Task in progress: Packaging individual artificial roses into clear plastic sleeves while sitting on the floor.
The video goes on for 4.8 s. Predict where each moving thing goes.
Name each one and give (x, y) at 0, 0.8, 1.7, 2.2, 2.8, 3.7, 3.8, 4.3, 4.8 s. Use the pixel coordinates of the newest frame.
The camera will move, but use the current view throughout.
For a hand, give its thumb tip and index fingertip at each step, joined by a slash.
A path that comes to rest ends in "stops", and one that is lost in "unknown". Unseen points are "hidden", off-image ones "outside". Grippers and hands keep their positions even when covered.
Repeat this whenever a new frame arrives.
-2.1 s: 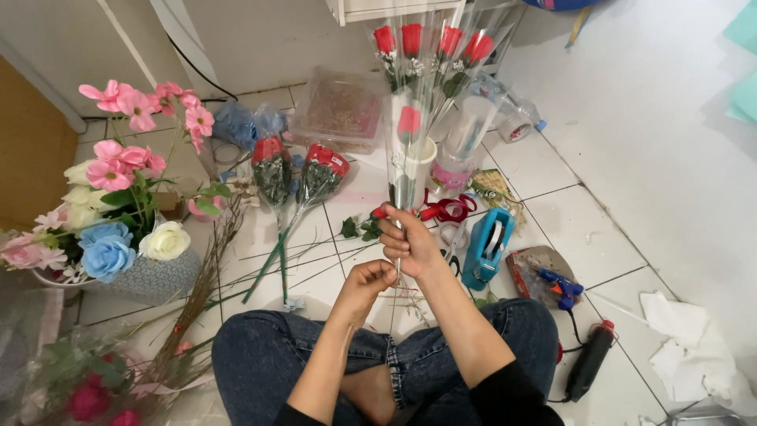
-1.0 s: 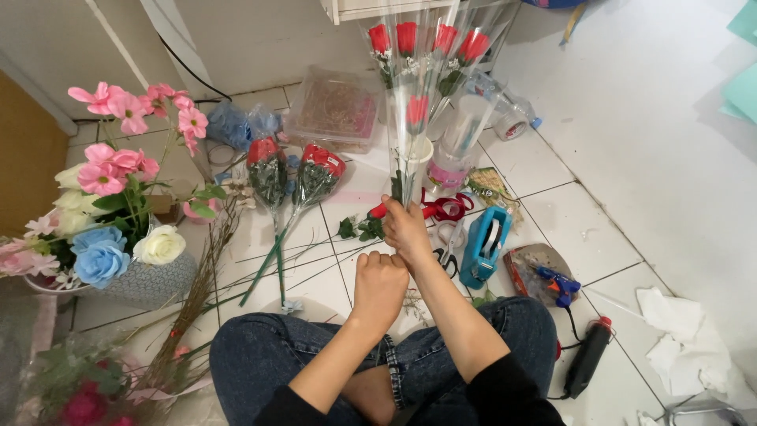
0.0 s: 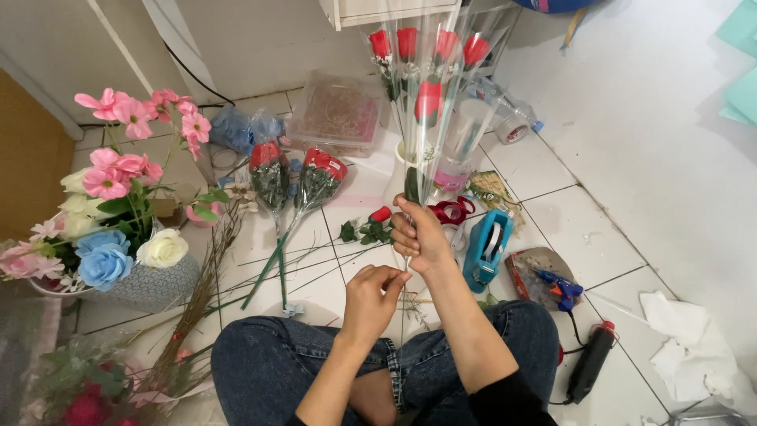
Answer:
red artificial rose in clear plastic sleeve: (420, 163) (401, 162) (402, 171) (418, 166) (407, 166) (400, 176) (405, 173) (409, 171) (412, 170)
left hand: (408, 276)/(403, 279) (428, 287)/(424, 293) (403, 282)/(393, 290) (419, 287)/(418, 296) (400, 279)/(395, 285) (423, 288)/(421, 300) (418, 289)/(418, 297) (410, 282)/(400, 286) (416, 286)/(419, 298)
right hand: (398, 199)/(395, 203) (420, 212)/(400, 208) (377, 207)/(382, 217) (420, 220)/(390, 192) (382, 210)/(388, 229) (407, 221)/(377, 204) (399, 208)/(401, 228) (386, 209)/(391, 213) (404, 209)/(390, 195)

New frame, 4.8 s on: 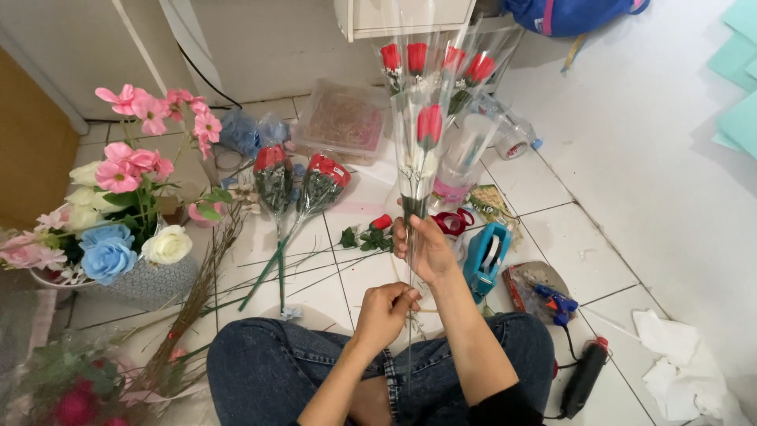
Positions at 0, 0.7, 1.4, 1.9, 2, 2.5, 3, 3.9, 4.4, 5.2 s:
red artificial rose in clear plastic sleeve: (419, 180) (411, 177) (404, 179) (412, 180) (410, 179) (407, 183) (381, 181) (410, 187) (390, 183) (385, 208)
left hand: (418, 293)/(421, 306) (408, 293)/(401, 290) (418, 293)/(421, 304) (409, 290)/(406, 288) (408, 288)/(403, 290) (404, 287)/(406, 294) (397, 284)/(410, 291) (400, 284)/(402, 270) (399, 249)/(396, 235) (409, 239)/(392, 251)
right hand: (410, 217)/(396, 203) (388, 219)/(391, 223) (410, 226)/(386, 213) (386, 214)/(397, 240) (386, 216)/(386, 220) (387, 220)/(395, 217) (385, 224)/(382, 211) (383, 215)/(413, 187) (405, 268)/(406, 254) (391, 296)/(384, 290)

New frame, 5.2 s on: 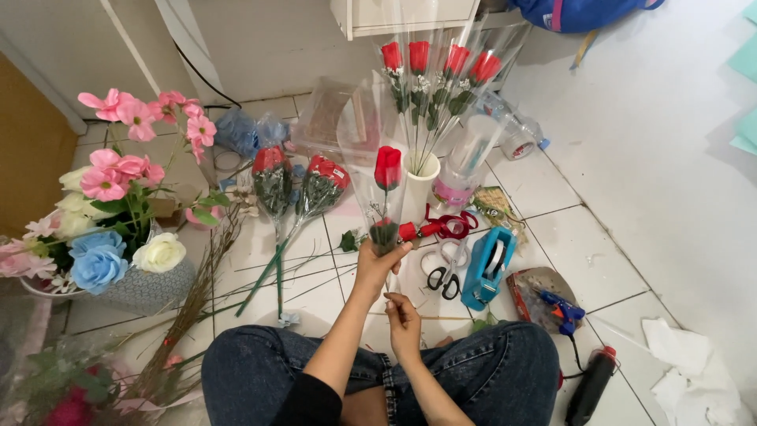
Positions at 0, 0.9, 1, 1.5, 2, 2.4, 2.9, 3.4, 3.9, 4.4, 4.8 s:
red artificial rose in clear plastic sleeve: (386, 211) (376, 214) (377, 214) (395, 203) (391, 200) (401, 204) (370, 205) (379, 211) (363, 197) (376, 185) (381, 188)
left hand: (410, 245)/(392, 257) (404, 242)/(394, 232) (405, 241)/(391, 241) (376, 227)/(397, 224) (399, 281)/(401, 275) (394, 285)/(403, 283) (371, 284)/(381, 279) (375, 284)/(384, 279) (378, 282)/(385, 274) (395, 288)/(399, 269) (397, 294)/(402, 274)
right hand: (391, 301)/(384, 295) (389, 303)/(389, 304) (389, 303)/(388, 303) (391, 299)/(391, 297) (393, 296)/(391, 294) (395, 294)/(393, 291) (489, 273)/(505, 270) (486, 300)/(492, 298) (482, 302)/(486, 306) (408, 296)/(405, 270) (404, 289)/(404, 278)

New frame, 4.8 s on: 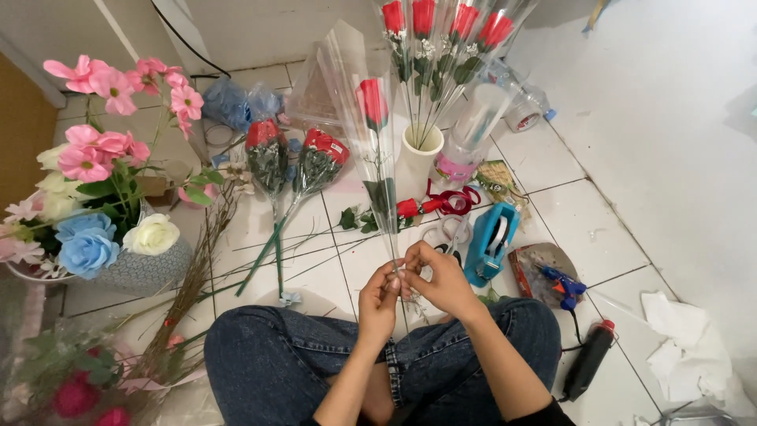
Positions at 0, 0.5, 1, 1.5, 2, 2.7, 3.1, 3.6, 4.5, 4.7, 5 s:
red artificial rose in clear plastic sleeve: (381, 169) (387, 172) (359, 173) (355, 169) (361, 166) (390, 157) (409, 154) (395, 179) (412, 166) stops
left hand: (397, 280)/(402, 259) (402, 279)/(406, 259) (405, 275)/(402, 255) (392, 297)/(402, 245) (402, 275)/(403, 278) (407, 269)/(404, 271) (411, 270)/(408, 272) (417, 292)/(413, 292) (422, 301)/(414, 289) (418, 315)/(414, 295) (410, 280)/(407, 278)
right hand: (405, 275)/(405, 265) (404, 275)/(408, 241) (411, 285)/(406, 277) (402, 293)/(397, 298) (403, 293)/(399, 297) (408, 285)/(403, 290) (410, 286)/(402, 289) (412, 203)/(376, 198) (391, 202)/(397, 204) (390, 201)/(398, 204) (391, 202)/(403, 194)

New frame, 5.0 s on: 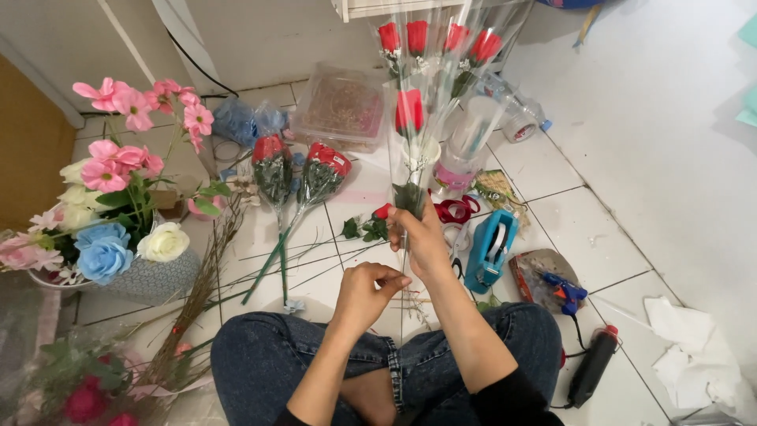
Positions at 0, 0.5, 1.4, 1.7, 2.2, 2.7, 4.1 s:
red artificial rose in clear plastic sleeve: (409, 173) (412, 178) (398, 181) (391, 187) (425, 180) (416, 179) (405, 178)
left hand: (408, 283)/(406, 281) (412, 298)/(408, 296) (410, 295)/(408, 303) (416, 300)/(404, 305) (425, 303)/(425, 314) (412, 298)/(404, 300) (408, 312)/(403, 315)
right hand: (388, 208)/(400, 200) (390, 212)/(409, 203) (383, 226)/(378, 204) (377, 224)/(390, 228) (438, 235)/(377, 195) (391, 229)/(383, 218) (392, 229)/(387, 229)

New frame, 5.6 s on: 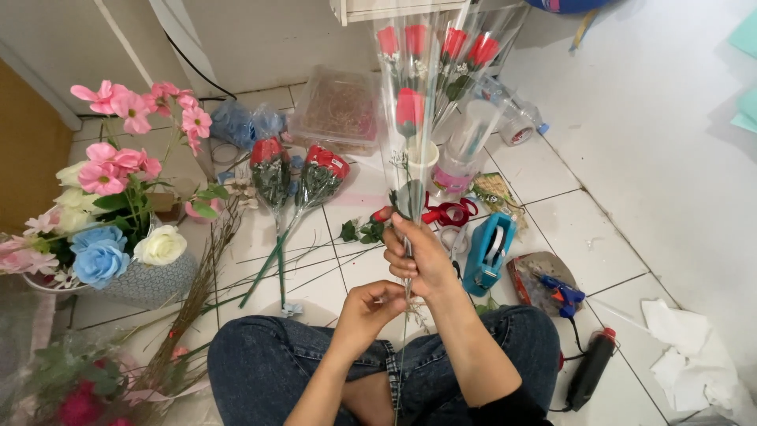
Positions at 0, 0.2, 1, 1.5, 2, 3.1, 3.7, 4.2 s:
red artificial rose in clear plastic sleeve: (409, 175) (415, 171) (423, 175) (408, 175) (411, 177) (414, 179) (391, 180) (393, 175)
left hand: (408, 300)/(411, 300) (410, 294)/(405, 299) (409, 302)/(415, 311) (410, 296)/(401, 305) (413, 295)/(424, 308) (411, 299)/(402, 307) (392, 298)/(399, 306) (389, 296)/(383, 306)
right hand: (393, 216)/(385, 222) (393, 216)/(384, 214) (416, 219)/(393, 220) (389, 216)/(394, 240) (429, 228)/(391, 201) (385, 226)/(388, 210) (393, 291)/(384, 289) (387, 281)/(398, 287)

